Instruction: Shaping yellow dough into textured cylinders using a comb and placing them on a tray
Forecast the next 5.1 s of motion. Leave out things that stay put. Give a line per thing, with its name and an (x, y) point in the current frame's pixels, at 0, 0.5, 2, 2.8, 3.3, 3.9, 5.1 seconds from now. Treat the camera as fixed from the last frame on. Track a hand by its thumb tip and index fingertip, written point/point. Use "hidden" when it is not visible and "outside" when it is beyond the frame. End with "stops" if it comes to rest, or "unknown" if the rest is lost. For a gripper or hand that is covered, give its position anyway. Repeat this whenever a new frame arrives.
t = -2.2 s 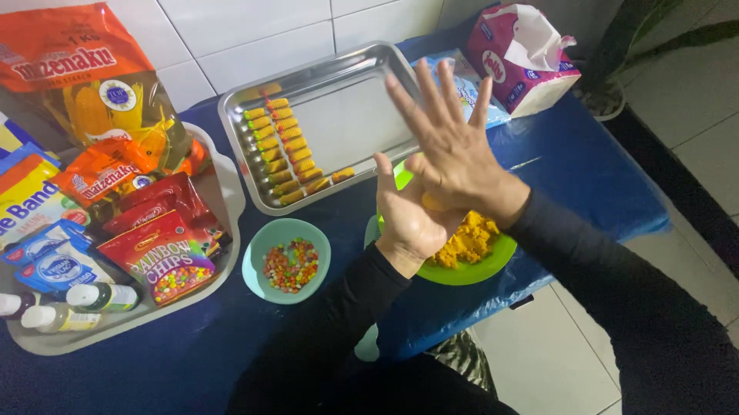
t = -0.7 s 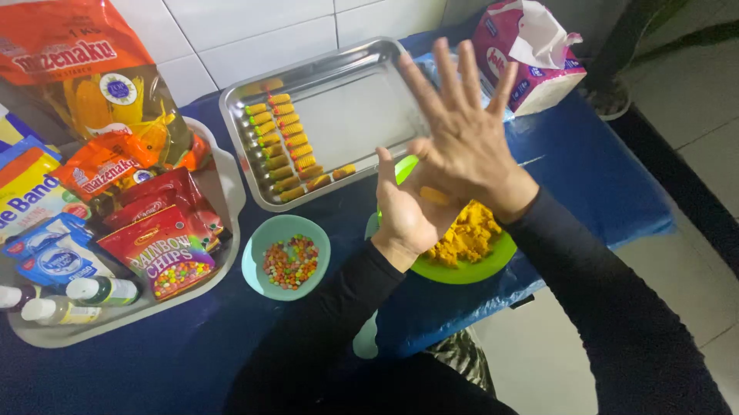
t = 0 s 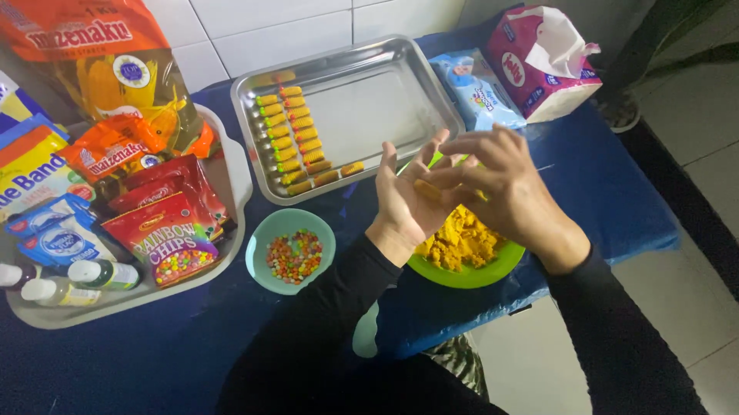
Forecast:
yellow dough cylinder: (428, 190) (439, 198) (428, 197) (488, 193) (494, 177) (463, 201) hidden
light teal plastic comb: (369, 302) (369, 302) (369, 302) (375, 306) (377, 307) (461, 235) (404, 163)
left hand: (386, 140)/(448, 130) (402, 144)/(454, 160) (382, 149)/(432, 110) (399, 260)/(374, 198) (388, 283)/(355, 237) (428, 202)/(414, 173) (410, 171)/(411, 156)
right hand: (448, 189)/(436, 178) (439, 216)/(436, 184) (433, 206)/(434, 177) (491, 201)/(494, 192) (493, 188)/(495, 178) (461, 215)/(465, 198) (401, 166)/(406, 121)

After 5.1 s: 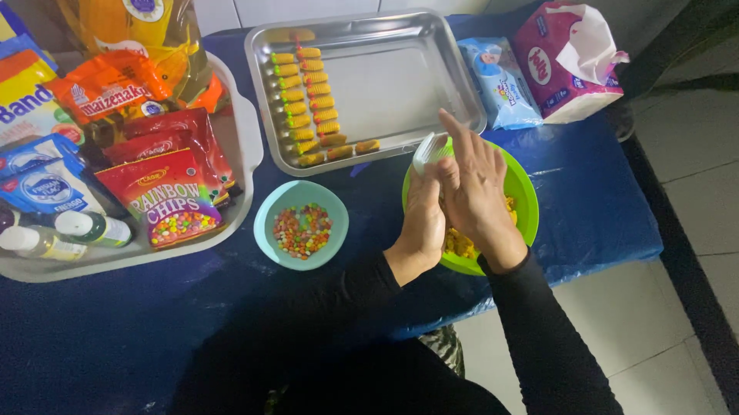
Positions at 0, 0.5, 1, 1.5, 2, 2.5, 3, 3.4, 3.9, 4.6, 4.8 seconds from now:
yellow dough cylinder: hidden (464, 187) (462, 177) (462, 170) (473, 167) (479, 194) (389, 212) (348, 221) (307, 208) (232, 206) (229, 208)
light teal plastic comb: (432, 152) (464, 202) (461, 192) (459, 189) (465, 199) (377, 254) stops
left hand: (432, 160)/(432, 145) (438, 168)/(446, 150) (425, 160)/(430, 138) (433, 161)/(437, 137) (442, 161)/(445, 131) (384, 186)/(387, 137) (356, 167)/(415, 150) (298, 168)/(376, 164) (257, 160)/(337, 149) (190, 165)/(253, 136) (184, 170)/(248, 143)
right hand: (443, 158)/(444, 109) (470, 130)/(460, 116) (466, 184)/(472, 167) (471, 180)/(472, 170) (477, 181)/(480, 160) (462, 201)/(477, 170) (379, 229)/(397, 217) (350, 245)/(339, 204) (312, 219)/(299, 196) (320, 208)/(317, 214) (327, 200)/(314, 218)

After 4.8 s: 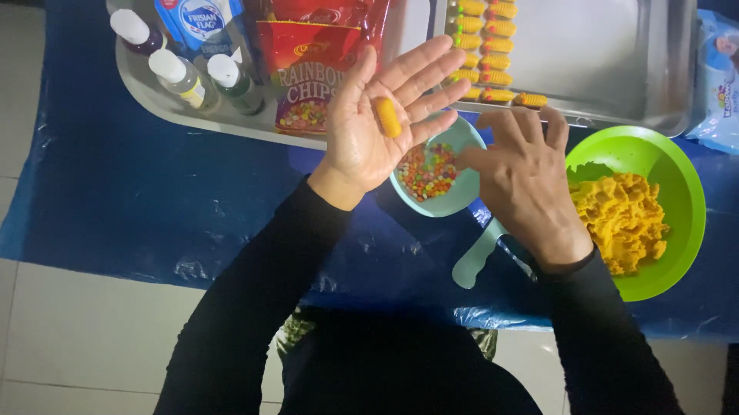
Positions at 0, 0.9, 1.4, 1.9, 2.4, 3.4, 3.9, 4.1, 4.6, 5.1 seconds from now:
yellow dough cylinder: (388, 116) (390, 123) (395, 127) (393, 130) (389, 125) (417, 148) (407, 134) (384, 120) (390, 126) (391, 128)
left hand: (366, 53)/(442, 45) (369, 61)/(443, 54) (374, 65)/(450, 56) (373, 70)/(447, 59) (369, 69)/(438, 52) (420, 80)/(491, 99) (392, 68)/(469, 72) (366, 60)/(437, 48) (371, 65)/(441, 55) (373, 71)/(444, 60)
right hand: (482, 148)/(457, 163) (442, 148)/(447, 142) (442, 152)/(445, 123) (458, 139)/(465, 140) (450, 153)/(454, 165) (428, 152)/(434, 146) (463, 138)/(464, 134) (477, 138)/(477, 132) (458, 152)/(452, 159) (458, 148)/(464, 162)

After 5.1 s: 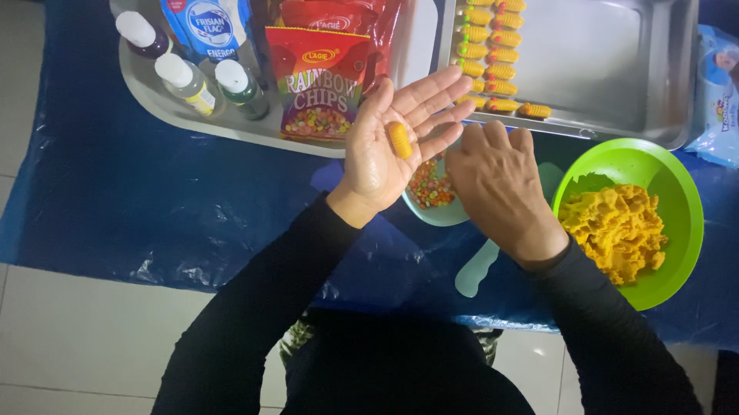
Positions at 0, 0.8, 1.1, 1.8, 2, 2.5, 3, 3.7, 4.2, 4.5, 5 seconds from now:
yellow dough cylinder: (400, 139) (397, 133) (403, 136) (405, 137) (399, 136) (400, 137) (405, 142) (433, 167) stops
left hand: (383, 83)/(454, 73) (354, 99)/(440, 62) (368, 104)/(454, 75) (365, 91)/(444, 61) (354, 85)/(432, 56) (352, 84)/(434, 59) (362, 87)/(445, 66) (441, 110)/(496, 112) (453, 119)/(496, 113) (456, 123)/(496, 111) (432, 112)/(482, 102)
right hand: (464, 158)/(469, 173) (402, 148)/(405, 148) (408, 146)/(417, 142) (472, 127)/(474, 131) (447, 160)/(442, 164) (421, 176)/(433, 171) (440, 166)/(445, 168) (457, 170)/(457, 163) (457, 166)/(459, 164) (457, 165)/(462, 170) (457, 159)/(457, 156)

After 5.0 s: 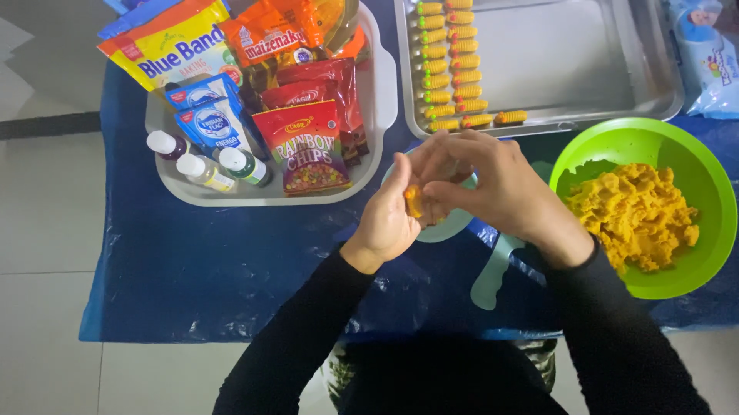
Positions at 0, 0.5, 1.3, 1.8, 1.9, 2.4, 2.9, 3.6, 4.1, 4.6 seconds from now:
yellow dough cylinder: (413, 202) (410, 193) (499, 102) stops
left hand: (395, 152)/(444, 131) (350, 176)/(393, 111) (399, 205)/(428, 170) (402, 199)/(430, 172) (404, 198)/(431, 172) (420, 187)/(436, 175) (561, 259)/(575, 258) (683, 198)/(724, 154) (679, 187)/(701, 143) (699, 191)/(698, 143)
right hand: (425, 188)/(425, 185) (419, 206)/(429, 195) (511, 98)/(515, 90) (506, 92)/(503, 92) (507, 92)/(504, 92) (604, 71)/(594, 56) (697, 202)/(681, 162) (681, 190)/(670, 175) (665, 196)/(654, 176) (664, 180)/(658, 171)

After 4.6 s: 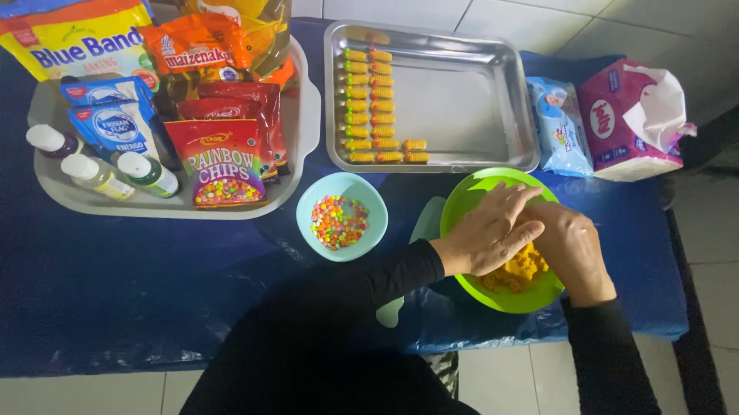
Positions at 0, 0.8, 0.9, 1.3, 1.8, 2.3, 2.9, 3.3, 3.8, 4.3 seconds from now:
small yellow dough lump: hidden (529, 216) (528, 216) (523, 217) (517, 217) (511, 217) (523, 225) (519, 238) (515, 230) (511, 222)
left hand: (540, 227)/(543, 193) (542, 180)/(570, 184) (543, 180)/(577, 190) (534, 205)/(544, 170) (531, 186)/(533, 174) (514, 172)/(541, 163) (517, 177)/(574, 189) (517, 170)/(579, 210) (526, 182)/(568, 196) (509, 171)/(551, 177)
right hand: (528, 220)/(524, 213) (528, 229)/(534, 213) (528, 225)/(532, 216) (569, 223)/(561, 208) (537, 230)/(541, 227) (511, 235)/(515, 211) (519, 234)/(542, 220) (515, 236)/(529, 225) (526, 231)/(528, 225) (578, 250)/(581, 218)

